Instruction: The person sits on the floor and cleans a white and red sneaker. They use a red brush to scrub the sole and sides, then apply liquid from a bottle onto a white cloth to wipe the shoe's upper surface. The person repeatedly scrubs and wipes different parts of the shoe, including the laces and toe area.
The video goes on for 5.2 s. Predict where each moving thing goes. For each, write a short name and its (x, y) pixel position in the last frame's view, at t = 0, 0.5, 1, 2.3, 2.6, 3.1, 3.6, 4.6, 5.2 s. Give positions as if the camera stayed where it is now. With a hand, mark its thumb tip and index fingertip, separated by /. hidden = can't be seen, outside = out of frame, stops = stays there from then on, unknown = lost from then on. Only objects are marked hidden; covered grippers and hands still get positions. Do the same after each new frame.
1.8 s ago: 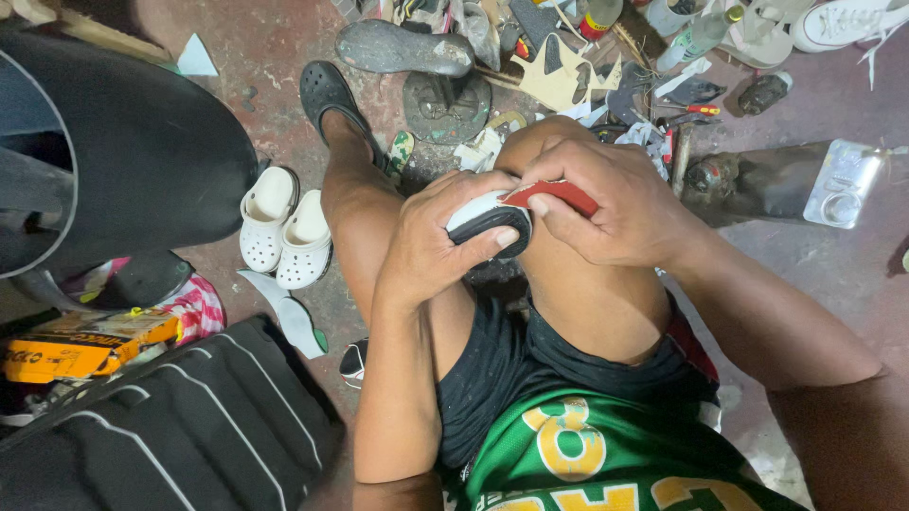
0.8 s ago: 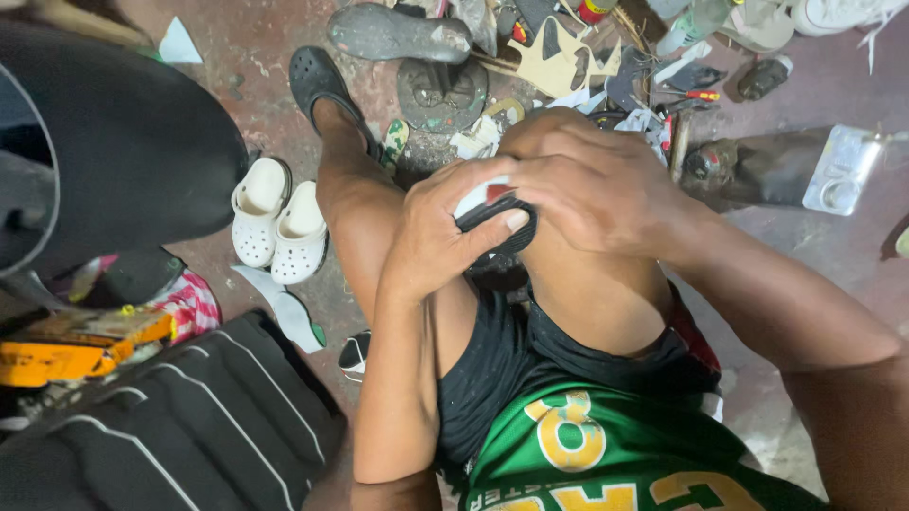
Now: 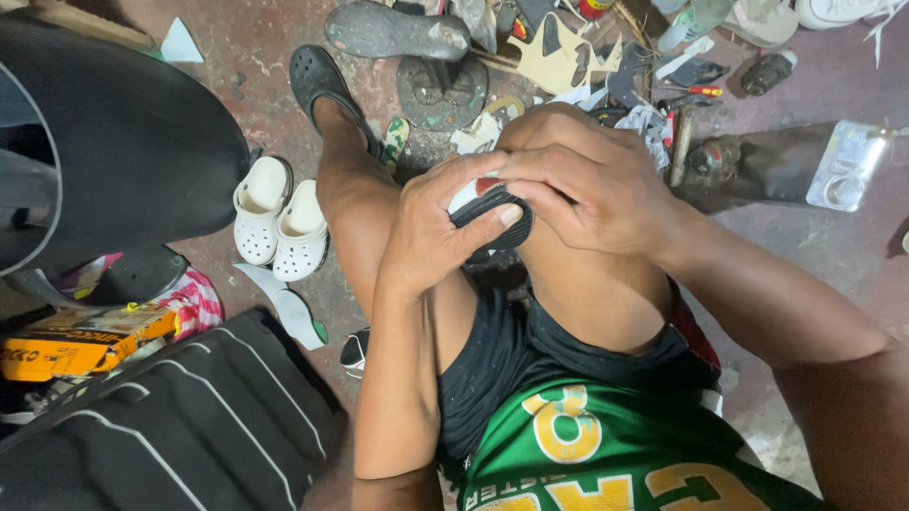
white and red sneaker with black sole: (491, 219) (487, 214) (487, 216) (486, 216) (486, 223) (480, 220) (488, 216) (489, 215) (471, 216)
red sandpaper piece: (494, 185) (562, 194) (553, 194) (496, 196) (467, 208) (529, 189) (497, 199) (500, 198) (546, 181)
left hand: (512, 212)/(501, 159) (510, 211)/(504, 163) (511, 211)/(503, 163) (508, 215)/(497, 165) (504, 217)/(489, 164) (506, 217)/(499, 170) (513, 220)/(498, 163) (514, 222)/(501, 165) (477, 200)/(472, 154)
right hand: (511, 188)/(506, 166) (537, 192)/(538, 173) (525, 187)/(525, 174) (527, 185)/(503, 174) (511, 200)/(482, 186) (516, 198)/(506, 177) (531, 187)/(506, 175) (527, 197)/(513, 175) (533, 192)/(541, 162)

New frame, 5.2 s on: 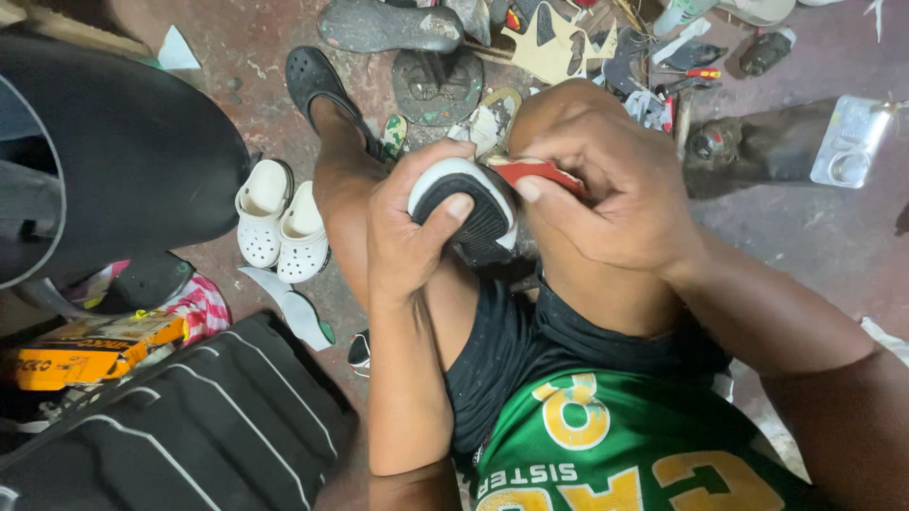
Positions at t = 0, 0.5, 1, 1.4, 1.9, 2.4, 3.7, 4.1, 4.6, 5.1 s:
white and red sneaker with black sole: (466, 213) (464, 211) (457, 205) (453, 218) (447, 218) (455, 218) (456, 227) (473, 238) (455, 236) (446, 238)
red sandpaper piece: (540, 175) (531, 176) (552, 168) (502, 172) (504, 168) (478, 122) (487, 93) (546, 177) (496, 184) (478, 183)
left hand: (471, 197)/(465, 150) (476, 191)/(470, 145) (454, 178)/(448, 136) (426, 168)/(430, 130) (431, 162)/(431, 124) (434, 162)/(436, 127) (418, 161)/(426, 129) (381, 156)/(413, 126) (377, 165)/(403, 136) (378, 167)/(395, 134)
right hand: (527, 186)/(534, 156) (505, 179)/(502, 152) (533, 169)/(544, 147) (485, 179)/(491, 157) (478, 176)/(485, 153) (459, 125)/(458, 98) (472, 102)/(482, 72) (538, 172)/(542, 141) (480, 200)/(482, 174) (455, 194)/(458, 167)

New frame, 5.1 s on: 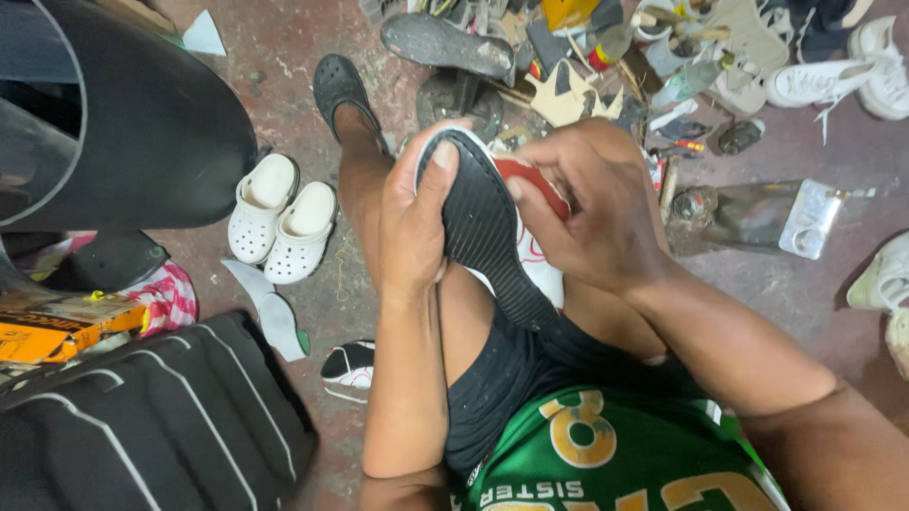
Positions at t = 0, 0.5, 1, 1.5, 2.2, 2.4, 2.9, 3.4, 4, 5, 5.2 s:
white and red sneaker with black sole: (491, 230) (491, 235) (509, 228) (530, 213) (493, 156) (485, 157) (523, 159) (548, 161) (542, 154) (586, 105) (586, 105)
red sandpaper piece: (533, 183) (546, 94) (673, 169) hidden hidden hidden (647, 239) stops
white cloth rag: (652, 168) (652, 168) (652, 168) (652, 168) (695, 143) (689, 147) (710, 87) (709, 52) (675, 83) (643, 104) (656, 97)
left hand: (446, 152)/(462, 128) (469, 163)/(479, 138) (458, 163)/(472, 143) (449, 183)/(435, 163) (433, 123)/(411, 121) (431, 136)/(409, 134) (474, 154)/(459, 153) (503, 139)/(505, 146) (519, 130)/(510, 142) (589, 161)/(588, 162) (606, 160)/(601, 156)
right hand: (516, 187)/(527, 161) (550, 85)/(551, 58) (675, 163)/(678, 167) (629, 255)/(636, 249) (627, 193)/(632, 181) (603, 175)/(606, 167) (659, 143)/(662, 146) (665, 131)/(645, 134) (636, 146)/(634, 147) (604, 157)/(602, 153) (614, 155)/(608, 152)

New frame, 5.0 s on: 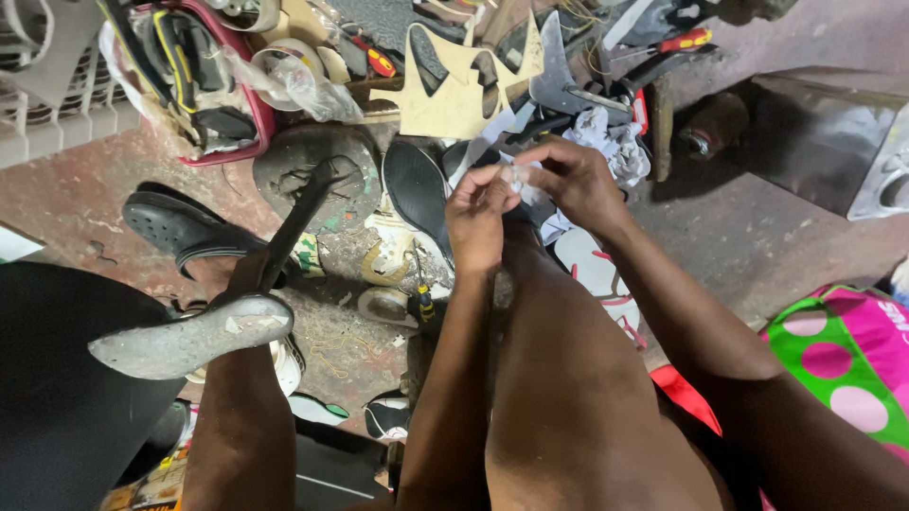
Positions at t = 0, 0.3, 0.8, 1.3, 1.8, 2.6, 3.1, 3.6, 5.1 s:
white cloth rag: (520, 179) (536, 163) (573, 164) (617, 166) (668, 168) (653, 156) (663, 144) (646, 139) (620, 119)
clear glass bottle: hidden hidden hidden hidden (619, 145) (550, 186) (566, 186) (568, 195) (517, 159)
yellow bottle cap: hidden hidden hidden hidden hidden (661, 195) (666, 207) (634, 210) (550, 128)
left hand: (504, 174)/(505, 171) (527, 168)/(519, 162) (506, 187)/(503, 182) (513, 185)/(506, 175) (597, 196)/(585, 105) (558, 208)/(553, 150) (557, 204)/(568, 148) (554, 212)/(570, 161) (540, 184)/(519, 126)
right hand: (521, 174)/(516, 165) (537, 154)/(526, 149) unknown

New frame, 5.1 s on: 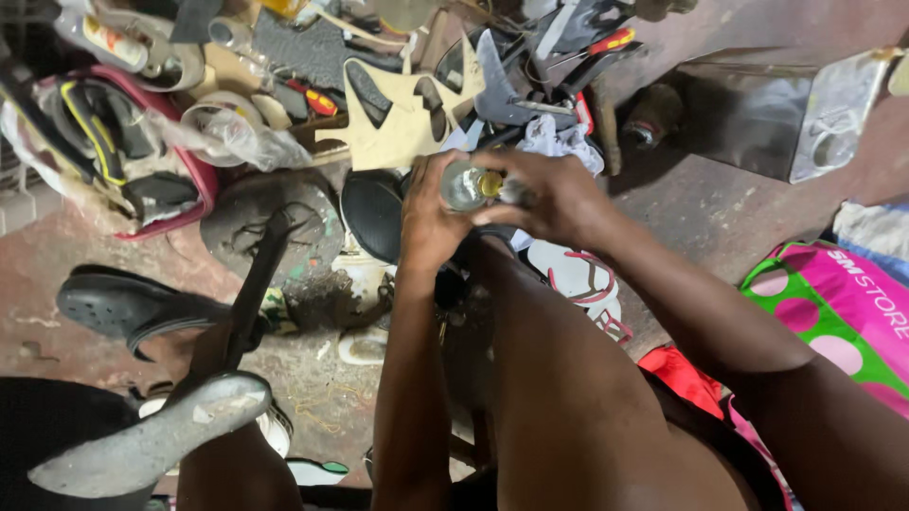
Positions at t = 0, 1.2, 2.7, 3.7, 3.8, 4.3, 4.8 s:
white cloth rag: (557, 148) (513, 172) (544, 145) (527, 168) (526, 166) (509, 162) (513, 164)
clear glass bottle: (466, 186) (462, 178) (446, 176) (465, 177) stops
left hand: (493, 204)/(462, 153) (491, 190)/(450, 149) (480, 188)/(433, 148) (484, 205)/(436, 157) (481, 210)/(433, 168) (474, 221)/(428, 195) (473, 211)/(428, 163)
right hand: (490, 216)/(487, 160) (505, 173)/(502, 165) (482, 195)/(479, 181) (506, 149)/(507, 136) (504, 149)/(505, 137) (496, 142)/(495, 145) (498, 152)/(497, 145)

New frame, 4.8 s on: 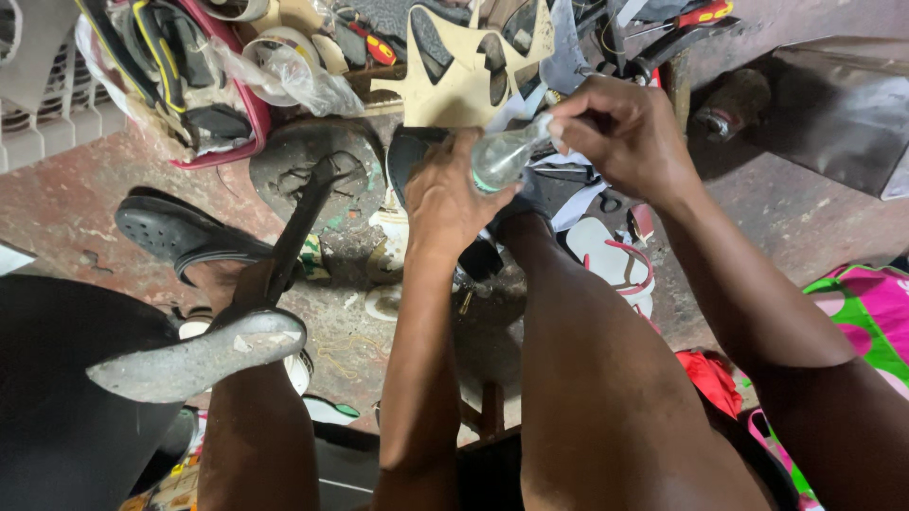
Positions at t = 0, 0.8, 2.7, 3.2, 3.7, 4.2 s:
white and red sneaker with black sole: (406, 163) (406, 163) (454, 240) outside outside outside
white cloth rag: (568, 142) (632, 135) (663, 85) (743, 172) (749, 502) outside
clear glass bottle: (506, 156) (584, 154) hidden outside stops
left hand: (517, 188)/(477, 132) (569, 178)/(578, 95) (418, 197)/(410, 175) (410, 336)/(401, 269) outside/(430, 465) outside
right hand: (554, 127)/(554, 119) (625, 204)/(604, 175) outside (896, 110)/(894, 88) (785, 510)/(774, 481) outside

